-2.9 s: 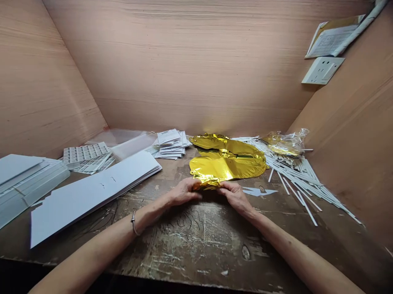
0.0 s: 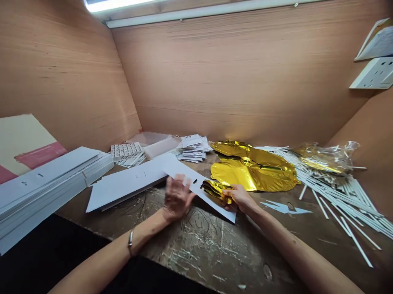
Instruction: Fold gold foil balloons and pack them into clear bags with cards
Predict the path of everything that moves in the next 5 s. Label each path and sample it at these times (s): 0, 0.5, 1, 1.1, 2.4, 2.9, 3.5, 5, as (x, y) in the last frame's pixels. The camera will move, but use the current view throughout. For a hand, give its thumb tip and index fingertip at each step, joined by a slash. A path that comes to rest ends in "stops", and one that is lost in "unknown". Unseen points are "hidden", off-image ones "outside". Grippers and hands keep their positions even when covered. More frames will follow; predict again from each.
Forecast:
gold foil balloon: (217, 192) (217, 193) (219, 202) hidden hidden hidden hidden hidden
white printed packaging card: (196, 185) (198, 185) (227, 192) (224, 197) (222, 193) (208, 186) (206, 179) (234, 167)
clear plastic bag: hidden hidden hidden hidden hidden (164, 143) (164, 145) (200, 191)
left hand: (195, 191)/(191, 180) (184, 169)/(170, 162) (216, 196)/(223, 191) (216, 208)/(224, 198) (212, 182)/(209, 178) (165, 147)/(163, 147) (159, 143)/(160, 145) (201, 183)/(199, 186)
right hand: (219, 193)/(221, 193) (224, 195)/(224, 196) (225, 195)/(224, 195) (225, 194)/(221, 194) (230, 199)/(227, 197) (216, 191)/(213, 195) (216, 188)/(210, 191) (243, 176)/(240, 172)

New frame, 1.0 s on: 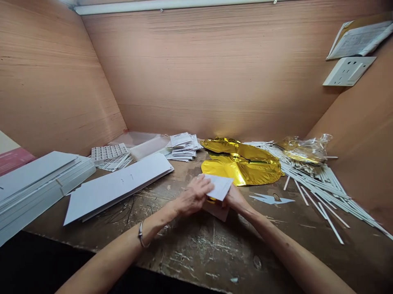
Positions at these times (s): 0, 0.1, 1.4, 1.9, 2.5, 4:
white printed packaging card: (217, 189) (214, 195) (212, 191) (198, 184) (196, 178) (222, 164)
clear plastic bag: hidden hidden hidden (152, 143) (152, 145) (190, 190)
left hand: (207, 194)/(213, 188) (208, 206)/(215, 195) (202, 180)/(199, 176) (153, 147)/(151, 147) (146, 144)/(147, 145) (192, 182)/(190, 185)
right hand: (216, 192)/(215, 192) (216, 191)/(212, 191) (220, 195)/(218, 194) (206, 189)/(204, 193) (206, 186)/(201, 189) (232, 172)/(229, 168)

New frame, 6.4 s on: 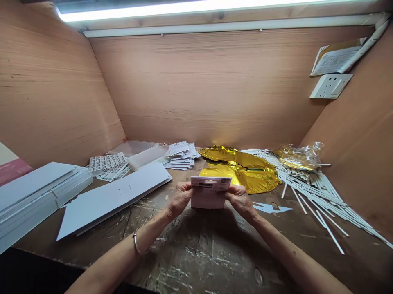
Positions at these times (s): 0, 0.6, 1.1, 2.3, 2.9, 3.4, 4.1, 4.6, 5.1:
white printed packaging card: (209, 192) (207, 184) (205, 186) (211, 179) (207, 187) (203, 191) (204, 193) stops
clear plastic bag: (209, 189) (209, 188) (207, 189) (212, 180) (208, 189) (204, 193) (205, 198) stops
white straw: hidden hidden hidden (230, 184) (222, 197) hidden hidden hidden hidden
left hand: (202, 190)/(205, 186) (203, 184)/(201, 187) (207, 204)/(204, 192) (215, 188)/(210, 188) (215, 202)/(212, 202) (213, 191)/(209, 183) unknown
right hand: (220, 194)/(215, 190) (214, 189)/(215, 190) (306, 192)/(314, 194) (237, 184)/(235, 189) (221, 179)/(221, 174) (221, 211)/(220, 210) (226, 210)/(223, 209) (224, 220)/(221, 222) unknown

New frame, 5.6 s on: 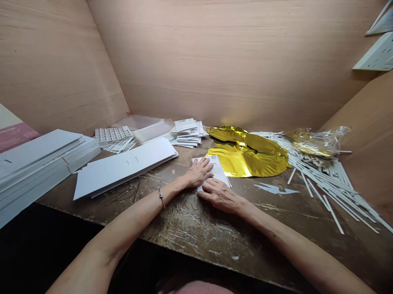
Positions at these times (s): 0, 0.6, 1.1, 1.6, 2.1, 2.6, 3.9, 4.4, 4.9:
white printed packaging card: (212, 172) (208, 175) (211, 173) (210, 174) (210, 174) (208, 173) (188, 119) (183, 122) (183, 122)
clear plastic bag: (212, 175) (208, 179) (211, 175) (210, 179) (210, 177) (208, 173) (188, 120) (183, 122) (183, 122)
left hand: (212, 175)/(213, 166) (212, 174)/(213, 165) (210, 173)/(213, 165) (211, 173)/(213, 166) (212, 185)/(215, 179) (208, 191)/(210, 194) (181, 119)/(177, 120) (179, 116)/(173, 121) (192, 146)/(189, 150)
right hand: (204, 196)/(203, 196) (218, 193)/(213, 192) (198, 196)/(196, 193) (216, 205)/(218, 208) unknown

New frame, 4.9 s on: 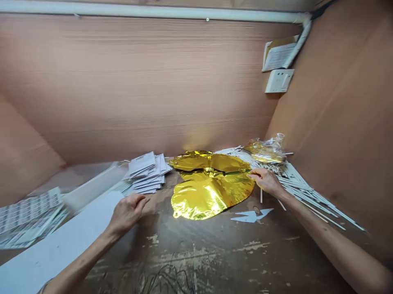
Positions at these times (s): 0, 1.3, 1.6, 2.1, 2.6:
gold foil balloon: (212, 181) (221, 174) (220, 167) (221, 175) (210, 155)
left hand: (148, 199)/(148, 203) (218, 165)/(220, 165) (223, 171)/(225, 171) (221, 161)/(222, 165) (202, 140)/(195, 142)
right hand: (248, 175)/(247, 176) (242, 145)/(245, 145) (237, 157)/(237, 153) (233, 156)/(233, 151) (191, 91)/(205, 81)

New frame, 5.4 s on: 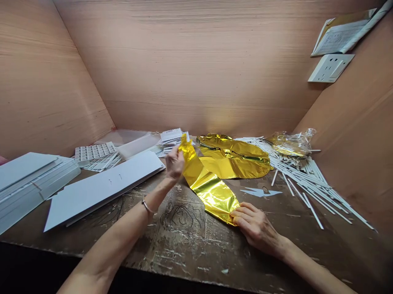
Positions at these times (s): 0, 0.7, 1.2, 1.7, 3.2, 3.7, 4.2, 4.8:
gold foil balloon: (209, 186) (208, 184) (205, 193) (204, 196) (210, 185) stops
left hand: (188, 156)/(191, 153) (221, 228)/(222, 203) (215, 225)/(209, 210) (213, 222)/(206, 217) (201, 190)/(201, 190) (200, 186)/(197, 186) (208, 192)/(209, 187) (201, 186)/(201, 187)
right hand: (240, 221)/(235, 226) (222, 192)/(221, 193) (193, 188)/(195, 188) (191, 189)/(192, 184) (217, 191)/(214, 191) (218, 191)/(218, 192) (215, 188)/(219, 190) (217, 188)/(214, 189)

